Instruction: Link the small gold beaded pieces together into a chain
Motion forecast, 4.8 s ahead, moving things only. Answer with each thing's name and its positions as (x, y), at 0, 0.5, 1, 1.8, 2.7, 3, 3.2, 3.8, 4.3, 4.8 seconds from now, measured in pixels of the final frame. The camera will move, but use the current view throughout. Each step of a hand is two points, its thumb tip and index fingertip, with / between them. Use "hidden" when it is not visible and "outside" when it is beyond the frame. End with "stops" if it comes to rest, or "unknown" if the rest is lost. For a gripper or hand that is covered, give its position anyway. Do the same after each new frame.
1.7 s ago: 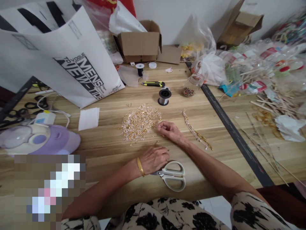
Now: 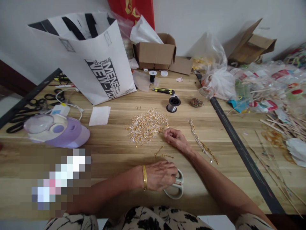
white-handled scissors: (174, 185) (158, 174) stops
left hand: (172, 186)/(169, 184) (162, 157)/(160, 160) (157, 136)/(155, 136) (157, 135)/(157, 133) (157, 137)/(158, 137) (157, 139)/(158, 138) (157, 139)/(158, 138) (158, 138)/(158, 138) (157, 137)/(158, 137) (158, 138)/(159, 133)
right hand: (164, 135)/(165, 138) (164, 135)/(165, 136) (168, 128)/(167, 128) (161, 137)/(160, 138) (161, 139)/(158, 137) (160, 141)/(158, 139) (160, 141)/(158, 139) (161, 139)/(159, 138) (162, 137)/(161, 138) (161, 139)/(157, 138)

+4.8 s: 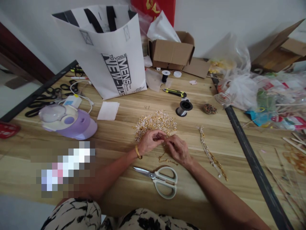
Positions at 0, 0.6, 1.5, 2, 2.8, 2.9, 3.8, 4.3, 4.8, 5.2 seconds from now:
left hand: (165, 142)/(166, 137) (164, 142)/(168, 131) (163, 141)/(167, 133) (163, 140)/(166, 138) (166, 150)/(166, 152) (167, 151)/(167, 152) (169, 150)/(165, 153) (168, 149)/(163, 152) (167, 150)/(164, 151) (165, 141)/(165, 143)

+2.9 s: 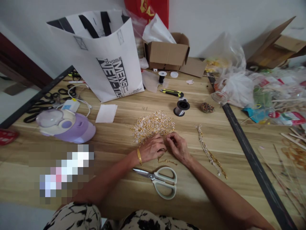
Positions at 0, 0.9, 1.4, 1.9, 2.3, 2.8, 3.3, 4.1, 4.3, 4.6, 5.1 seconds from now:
left hand: (166, 152)/(166, 153) (167, 151)/(164, 153) (166, 150)/(162, 152) (166, 150)/(163, 151) (164, 142)/(163, 143) (161, 139)/(162, 140) (164, 143)/(165, 143) (171, 158)/(170, 156) (170, 151)/(167, 150) (169, 148)/(166, 148) (169, 148)/(166, 147)
right hand: (168, 139)/(167, 140) (168, 139)/(167, 140) (168, 139)/(167, 140) (167, 140)/(165, 139) (168, 140)/(165, 138) (167, 142)/(165, 142) (168, 141)/(167, 141) (173, 135)/(171, 136) (173, 135)/(168, 133) (176, 134)/(176, 132) (167, 138)/(163, 137)

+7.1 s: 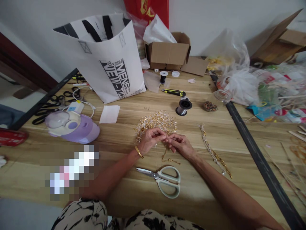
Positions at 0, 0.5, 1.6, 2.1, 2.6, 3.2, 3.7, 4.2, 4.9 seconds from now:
left hand: (168, 138)/(166, 138) (168, 138)/(166, 138) (169, 143)/(167, 142) (169, 143)/(168, 142) (168, 146)/(166, 145) (166, 140)/(166, 141) (167, 140)/(166, 140) (167, 138)/(167, 140) (166, 136)/(167, 137)

